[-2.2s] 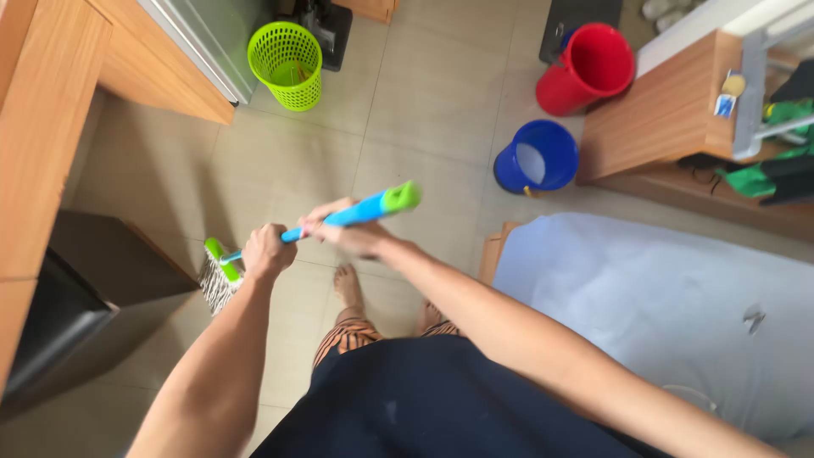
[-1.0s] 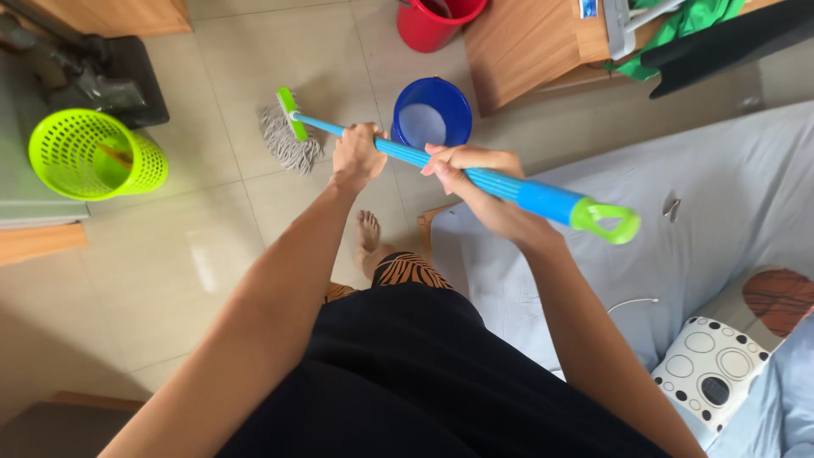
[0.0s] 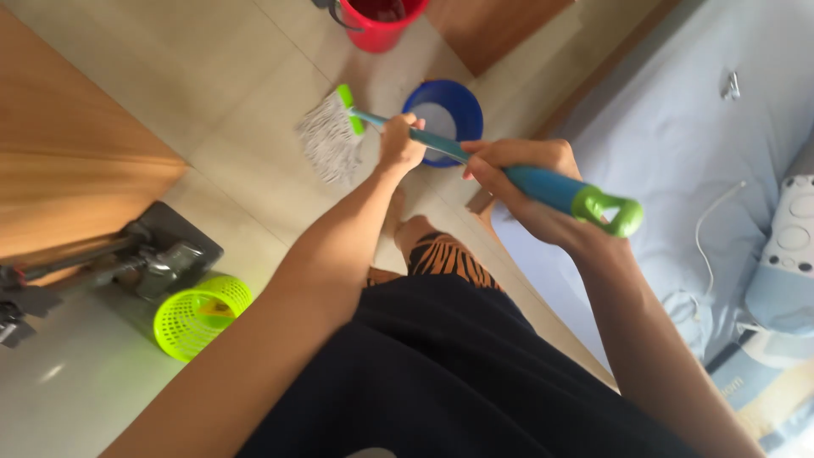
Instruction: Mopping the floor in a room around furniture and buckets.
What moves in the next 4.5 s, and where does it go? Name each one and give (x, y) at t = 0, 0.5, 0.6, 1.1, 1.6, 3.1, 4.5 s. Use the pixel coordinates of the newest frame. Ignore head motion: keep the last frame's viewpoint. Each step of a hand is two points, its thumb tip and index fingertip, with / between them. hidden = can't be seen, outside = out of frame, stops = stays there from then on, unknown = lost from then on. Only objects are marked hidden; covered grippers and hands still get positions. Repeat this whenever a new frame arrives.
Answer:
blue and green string mop: (432, 141) outside outside outside outside (430, 258) (596, 285)
left hand: (418, 118)/(413, 128) outside outside outside outside (414, 249)/(417, 243) (566, 259)/(548, 260)
right hand: (474, 164)/(469, 169) outside outside outside outside (454, 283)/(436, 308) (774, 336)/(703, 380)

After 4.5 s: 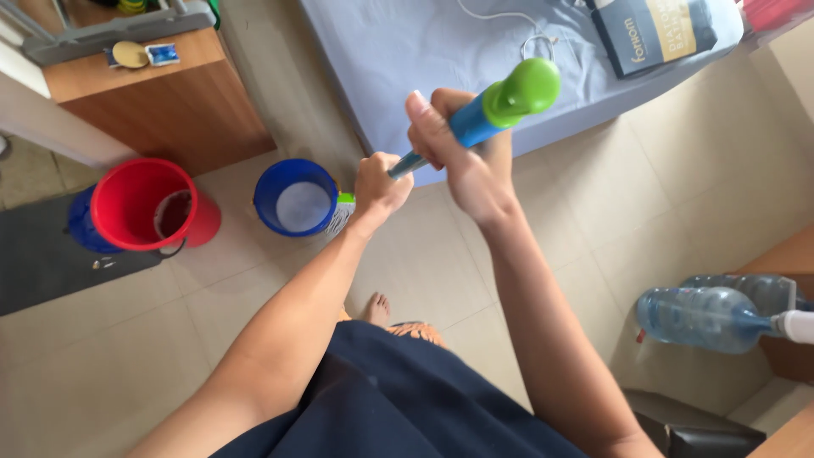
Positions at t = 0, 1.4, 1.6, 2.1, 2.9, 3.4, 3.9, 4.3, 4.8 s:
blue and green string mop: (404, 165) outside outside outside (325, 0) (348, 98) (307, 128) (320, 117) outside
left hand: (405, 163)/(403, 177) outside outside outside (332, 11)/(325, 21) (354, 95)/(344, 107) (295, 142)/(321, 145) (314, 116)/(312, 129) outside
right hand: (409, 99)/(445, 148) outside outside outside outside (345, 94)/(353, 97) (294, 121)/(297, 120) (310, 95)/(321, 101) outside

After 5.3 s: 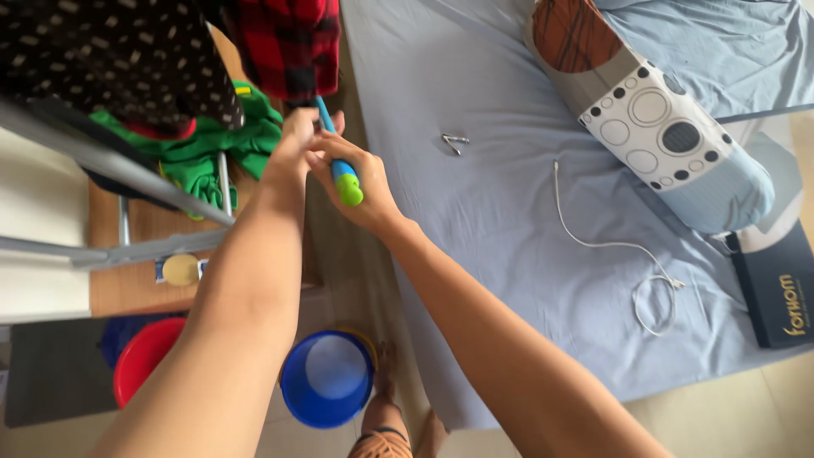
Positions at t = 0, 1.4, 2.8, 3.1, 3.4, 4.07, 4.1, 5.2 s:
blue and green string mop: (327, 121) outside outside outside outside outside outside outside
left hand: (320, 112)/(320, 118) outside outside outside outside outside outside outside
right hand: (307, 160)/(313, 159) outside outside outside outside outside outside unknown

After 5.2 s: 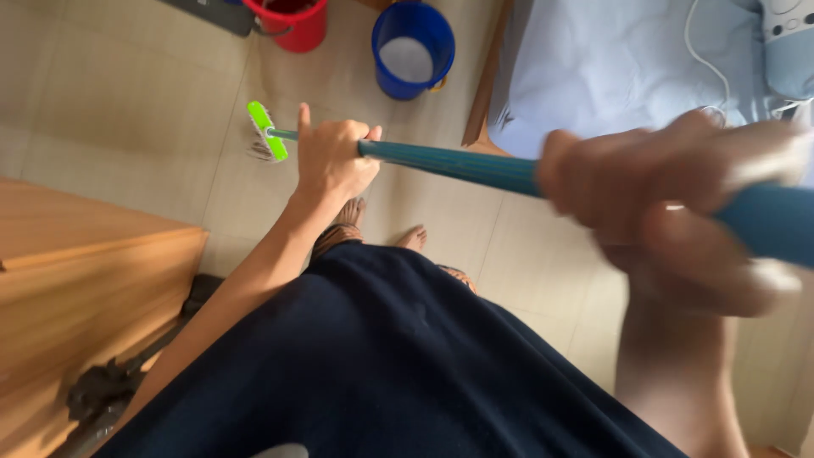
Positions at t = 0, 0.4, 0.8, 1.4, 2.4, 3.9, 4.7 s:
blue and green string mop: (401, 154) (331, 165) (321, 96) (284, 62) (287, 93) (357, 150) (397, 190)
left hand: (379, 131)/(365, 153) (324, 146)/(318, 165) (334, 81)/(326, 99) (308, 70)/(303, 89) (299, 86)/(292, 87) (348, 141)/(349, 141) (391, 185)/(392, 180)
right hand: (661, 221)/(685, 229) (362, 204)/(388, 207) (325, 155)/(346, 153) (333, 19)/(372, 47) (278, 119)/(287, 123) (397, 224)/(401, 227) (432, 254)/(428, 264)

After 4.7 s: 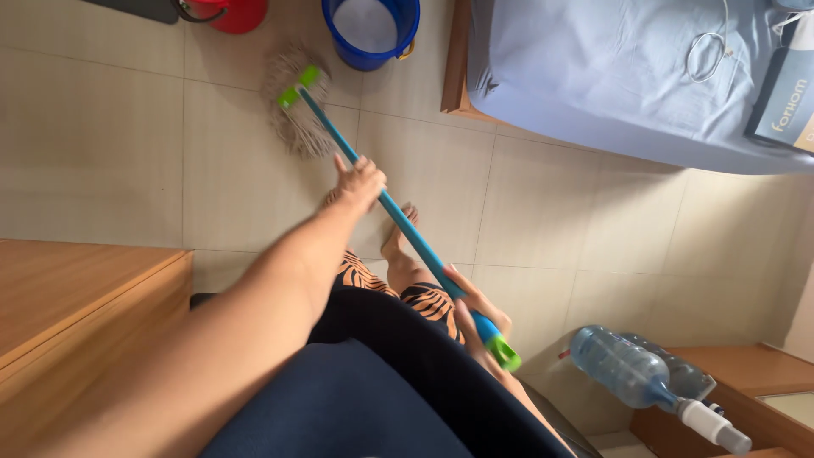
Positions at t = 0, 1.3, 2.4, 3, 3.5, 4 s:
blue and green string mop: (392, 209) (329, 169) (176, 287) (273, 208) (446, 215) (587, 294)
left hand: (381, 190)/(380, 184) (325, 156)/(328, 149) (179, 243)/(176, 256) (288, 151)/(282, 168) (427, 176)/(419, 175) (502, 249)/(510, 235)
right hand: (448, 300)/(444, 308) (360, 247)/(365, 259) (226, 394)/(249, 384) (238, 385)/(274, 368) (509, 348)/(553, 380) (752, 455)/outside

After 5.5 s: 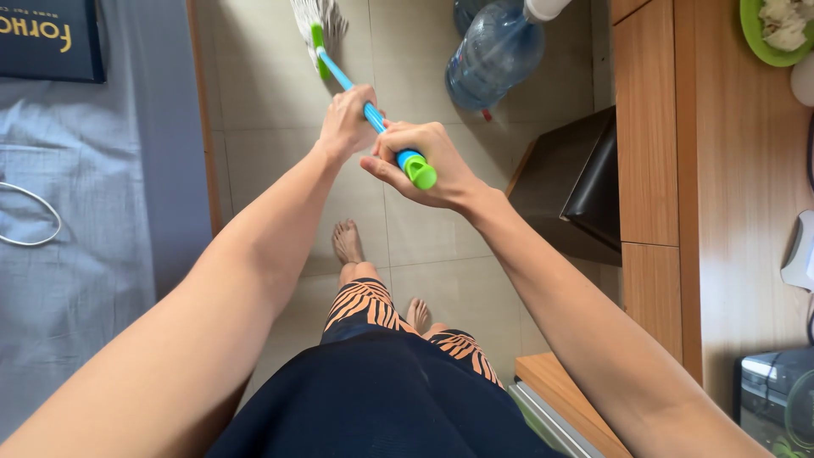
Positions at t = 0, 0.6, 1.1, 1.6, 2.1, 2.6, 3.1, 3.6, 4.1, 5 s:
blue and green string mop: (374, 117) (478, 411) outside (471, 188) (295, 33) (294, 205) outside outside (430, 208) (394, 293)
left hand: (381, 108)/(367, 105) (458, 359)/(451, 352) (508, 379)/(502, 381) (397, 151)/(394, 149) (307, 46)/(299, 35) (319, 199)/(304, 193) outside outside (405, 173)/(405, 165) (401, 256)/(397, 254)
right hand: (363, 165)/(393, 171) outside outside (662, 351)/(629, 357) (292, 26)/(294, 41) (276, 247)/(288, 258) outside outside (459, 328)/(463, 358) (375, 379)/(386, 392)

